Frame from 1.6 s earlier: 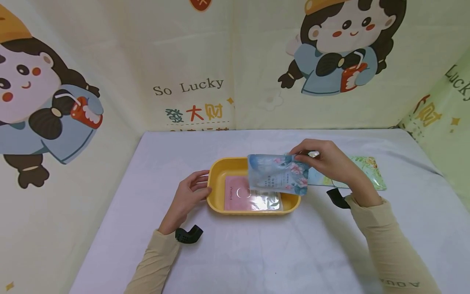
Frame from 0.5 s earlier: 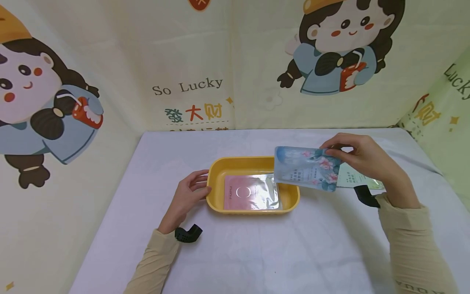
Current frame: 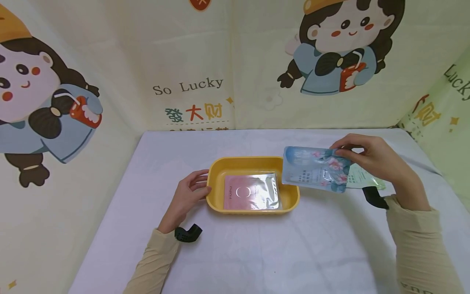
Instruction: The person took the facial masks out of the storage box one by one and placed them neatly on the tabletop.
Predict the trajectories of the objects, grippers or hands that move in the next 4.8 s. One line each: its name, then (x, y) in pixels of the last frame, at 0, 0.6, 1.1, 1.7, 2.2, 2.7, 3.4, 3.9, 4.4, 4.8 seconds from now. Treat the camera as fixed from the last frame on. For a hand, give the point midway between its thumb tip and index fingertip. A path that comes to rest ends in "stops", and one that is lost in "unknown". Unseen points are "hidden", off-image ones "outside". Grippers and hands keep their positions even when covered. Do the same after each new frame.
blue floral facial mask packet: (316, 169) (328, 169) (333, 171) (332, 181) (325, 184) (322, 192) (317, 197) stops
right hand: (337, 153) (355, 155) (360, 157) (353, 166) (342, 171) (336, 176) (328, 183) (327, 185) (327, 177) (321, 172)

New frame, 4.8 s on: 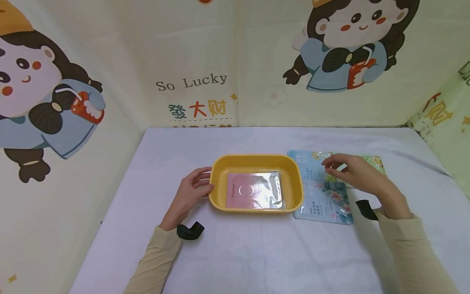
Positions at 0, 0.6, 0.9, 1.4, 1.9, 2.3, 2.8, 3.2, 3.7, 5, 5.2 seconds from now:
right hand: (327, 171) (308, 167) (298, 166) (286, 168) (274, 172) (269, 176) (267, 180) (266, 182) (267, 183) (267, 180) (267, 180)

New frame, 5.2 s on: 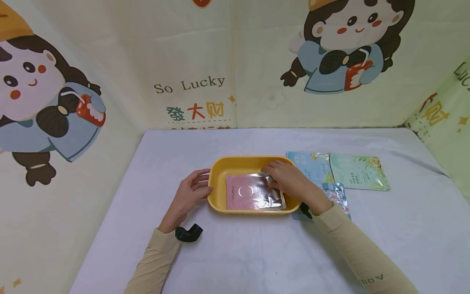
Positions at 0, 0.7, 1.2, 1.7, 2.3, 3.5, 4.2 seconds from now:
pink and silver facial mask packet: (256, 192) (254, 192) (254, 192) (256, 191) (261, 187) (285, 173) (310, 172)
right hand: (266, 181) (266, 181) (268, 178) (271, 173) (276, 170) (307, 156) (333, 155)

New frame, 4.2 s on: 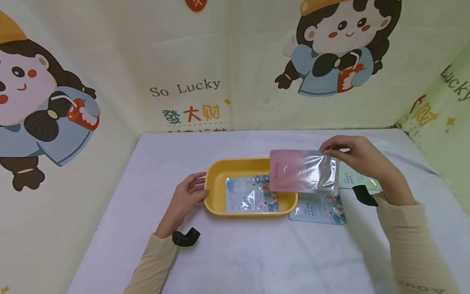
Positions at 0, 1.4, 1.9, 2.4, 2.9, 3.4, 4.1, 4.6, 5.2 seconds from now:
pink and silver facial mask packet: (304, 171) (352, 169) (362, 177) (368, 189) (371, 198) (367, 202) (365, 206) stops
right hand: (326, 155) (382, 150) (386, 158) (385, 170) (386, 178) (380, 184) (375, 190) (375, 182) (352, 174)

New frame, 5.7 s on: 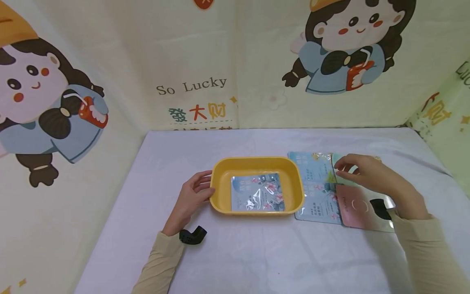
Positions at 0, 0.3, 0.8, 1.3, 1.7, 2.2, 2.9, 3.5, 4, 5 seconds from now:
blue floral facial mask packet: (258, 193) (258, 193) (258, 193) (258, 193) (258, 193) (258, 193) (258, 193) (258, 193) (258, 191) (270, 184)
right hand: (338, 175) (326, 176) (308, 175) (290, 174) (278, 175) (267, 180) (265, 184) (268, 181) (270, 176) (286, 169)

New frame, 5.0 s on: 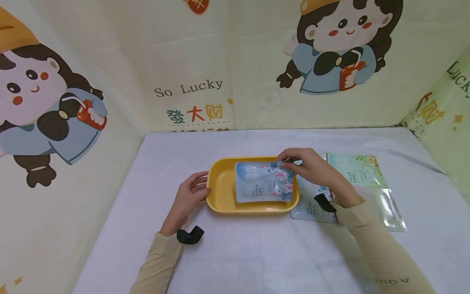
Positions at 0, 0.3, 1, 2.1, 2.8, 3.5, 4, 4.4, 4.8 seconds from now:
blue floral facial mask packet: (264, 181) (268, 178) (283, 177) (302, 194) (308, 213) (313, 225) (316, 231) (316, 234) (317, 236)
right hand: (280, 167) (286, 164) (303, 164) (321, 178) (324, 197) (329, 209) (331, 215) (331, 217) (329, 219)

